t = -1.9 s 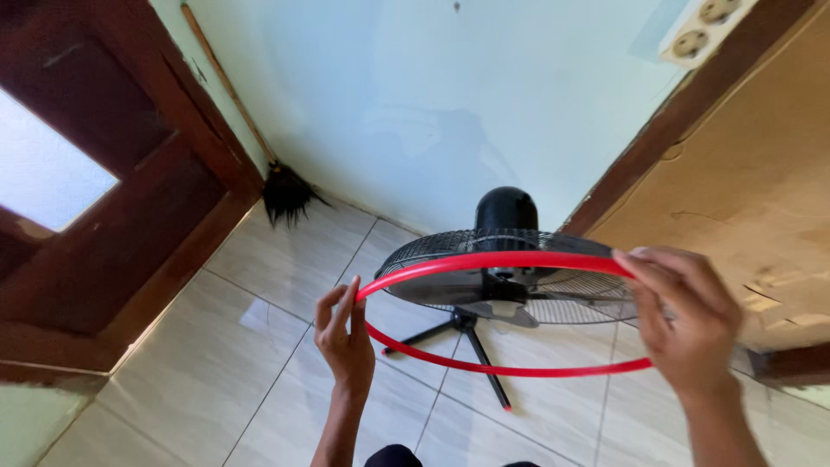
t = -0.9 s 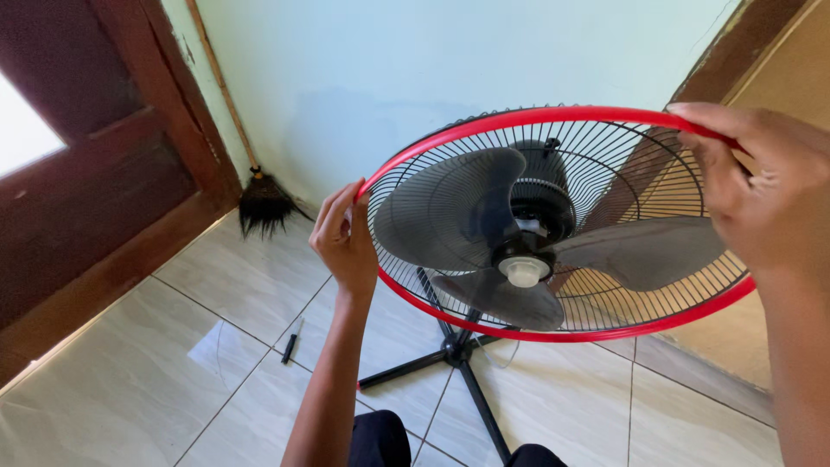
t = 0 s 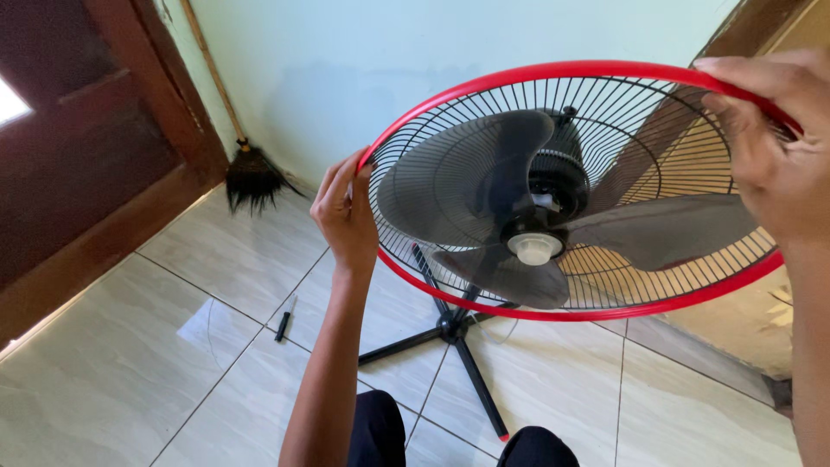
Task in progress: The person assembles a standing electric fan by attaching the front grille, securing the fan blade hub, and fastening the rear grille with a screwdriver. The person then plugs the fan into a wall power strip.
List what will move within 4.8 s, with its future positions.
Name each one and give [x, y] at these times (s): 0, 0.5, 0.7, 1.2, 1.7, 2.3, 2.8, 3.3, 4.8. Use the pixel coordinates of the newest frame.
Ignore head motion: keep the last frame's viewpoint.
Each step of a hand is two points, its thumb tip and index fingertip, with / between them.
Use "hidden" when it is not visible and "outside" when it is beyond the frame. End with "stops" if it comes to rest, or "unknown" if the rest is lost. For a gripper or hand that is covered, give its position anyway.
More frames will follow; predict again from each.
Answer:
red plastic fan rim ring: [584, 189] [591, 185] [584, 183] [578, 178] [570, 182] [539, 183] [523, 178] [504, 175] [505, 168]
left hand: [361, 167]/[361, 150] [365, 183]/[367, 153] [357, 199]/[345, 167] [365, 221]/[359, 206] [383, 252]/[378, 240] [459, 293]/[460, 284] [468, 290]/[470, 285] [494, 291]/[493, 289] [496, 286]/[493, 284]
right hand: [714, 98]/[712, 83] [713, 92]/[714, 87] [708, 97]/[711, 88] [706, 99]/[705, 86] [689, 111]/[687, 98] [674, 119]/[677, 113] [664, 117]/[670, 119] [667, 114]/[675, 123] [672, 223]/[666, 217]

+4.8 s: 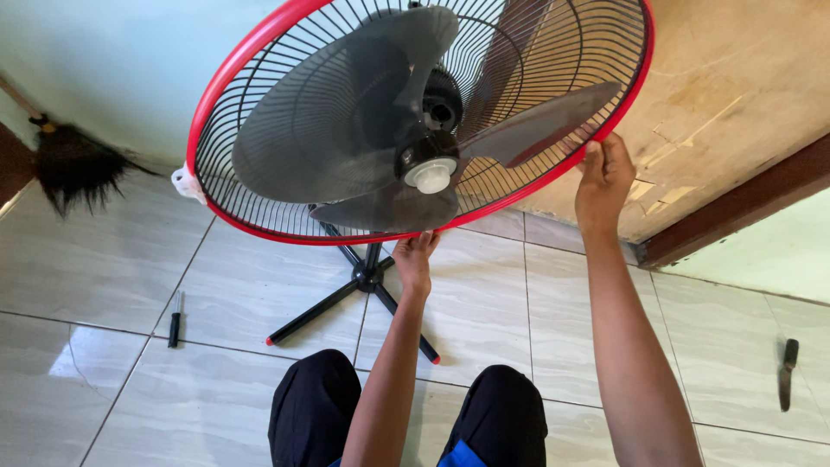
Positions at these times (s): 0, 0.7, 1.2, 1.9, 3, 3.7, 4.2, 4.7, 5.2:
red plastic fan rim ring: [421, 97] [426, 104] [382, 228] [445, 180] [425, 122] [439, 111] [420, 127] [422, 113] [426, 113]
right hand: [594, 140]/[589, 134] [564, 165]/[558, 159] [486, 211]/[478, 211] [480, 221]/[472, 219] [479, 218]/[469, 221] [482, 217]/[474, 228] [516, 218]/[508, 217] [525, 205]/[514, 204] [520, 204]/[516, 205]

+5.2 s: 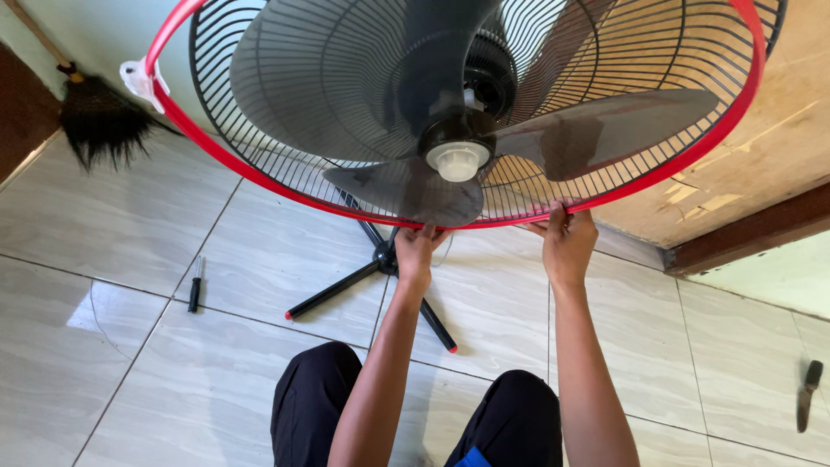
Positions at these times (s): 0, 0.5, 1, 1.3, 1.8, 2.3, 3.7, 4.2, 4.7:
red plastic fan rim ring: [454, 88] [446, 86] [445, 90] [469, 88] [491, 83] [524, 76] [491, 77] [519, 80] [525, 83]
left hand: [431, 219]/[435, 215] [426, 217]/[431, 221] [426, 220]/[429, 218] [413, 215]/[422, 221] [312, 192]/[305, 170] [229, 101]/[213, 66] [228, 90]/[223, 67] [263, 55]/[257, 22] outside
right hand: [557, 201]/[552, 202] [597, 183]/[586, 182] [707, 114]/[687, 91] [714, 112]/[691, 101] [725, 116]/[710, 100] [743, 115]/[726, 101] [767, 84]/[757, 45] [793, 25]/outside [812, 1]/outside

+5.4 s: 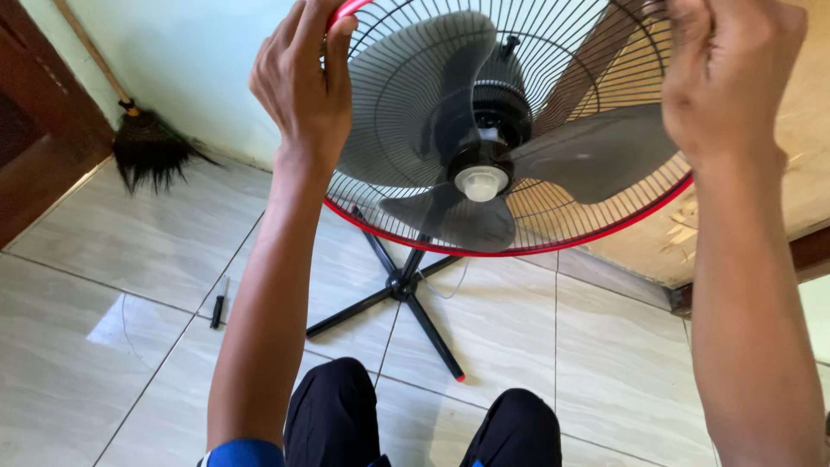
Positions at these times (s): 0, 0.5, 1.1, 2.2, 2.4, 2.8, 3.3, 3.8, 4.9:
red plastic fan rim ring: [519, 113] [504, 118] [518, 127] [494, 121] [495, 123] [470, 122] [362, 94] stops
left hand: [348, 12]/[341, 10] [378, 11]/outside outside [293, 162]/[273, 135] [324, 193]/[320, 180] [400, 230]/[404, 230] [560, 286]/[562, 283] outside outside
right hand: [692, 10]/[679, 29] outside outside [636, 182]/[668, 160] [582, 217]/[587, 205] [504, 235]/[491, 235] [592, 295]/[584, 287] outside outside

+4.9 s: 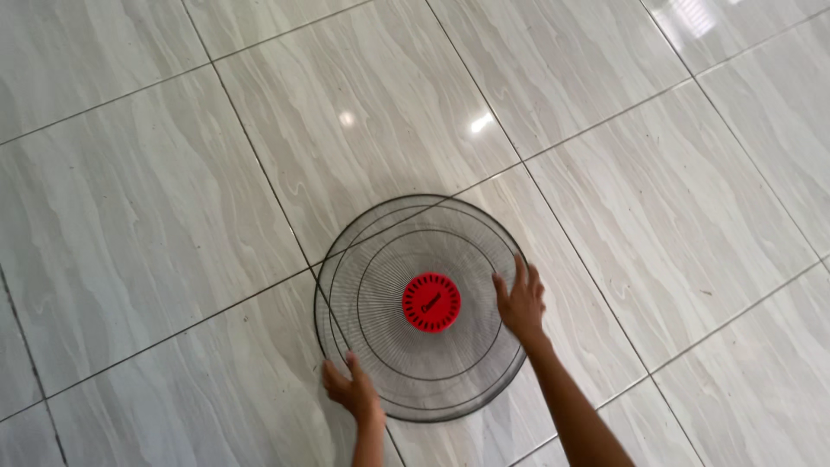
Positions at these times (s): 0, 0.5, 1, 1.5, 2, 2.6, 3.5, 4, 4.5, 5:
black wire front grille with red center cap: [429, 304] [426, 318] [420, 373] outside hidden hidden hidden hidden hidden hidden
left hand: [349, 349]/[323, 357] [335, 354]/[308, 349] [317, 430]/[286, 429] outside unknown
right hand: [492, 278]/[517, 258] [501, 285]/[526, 271] [497, 313]/[525, 286] outside unknown

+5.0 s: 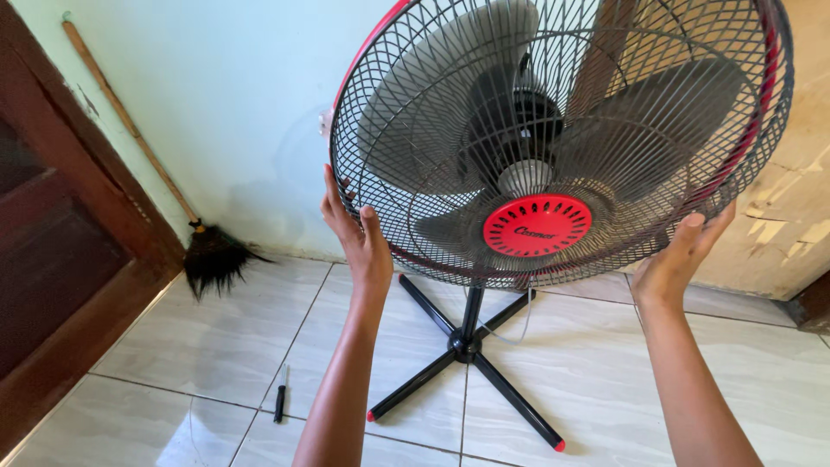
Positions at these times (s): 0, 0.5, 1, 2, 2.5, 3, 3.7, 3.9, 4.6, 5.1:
black wire front grille with red center cap: [550, 161] [551, 156] [545, 165] [545, 164] [545, 163] [529, 167] [526, 172] [525, 173] [518, 168] [516, 175]
left hand: [364, 205]/[325, 170] [326, 196]/[326, 168] [332, 194]/[314, 159] [345, 191]/[322, 159] [408, 251]/[321, 171] [399, 249]/[323, 186] [407, 251]/[328, 191] stops
right hand: [699, 218]/[731, 182] [699, 219]/[740, 195] [698, 240]/[740, 207] [692, 226]/[736, 202] [670, 236]/[715, 195] [654, 232]/[714, 199] [690, 219]/[692, 199] [691, 218]/[693, 202] [727, 179]/[707, 159] [764, 102]/[726, 121]

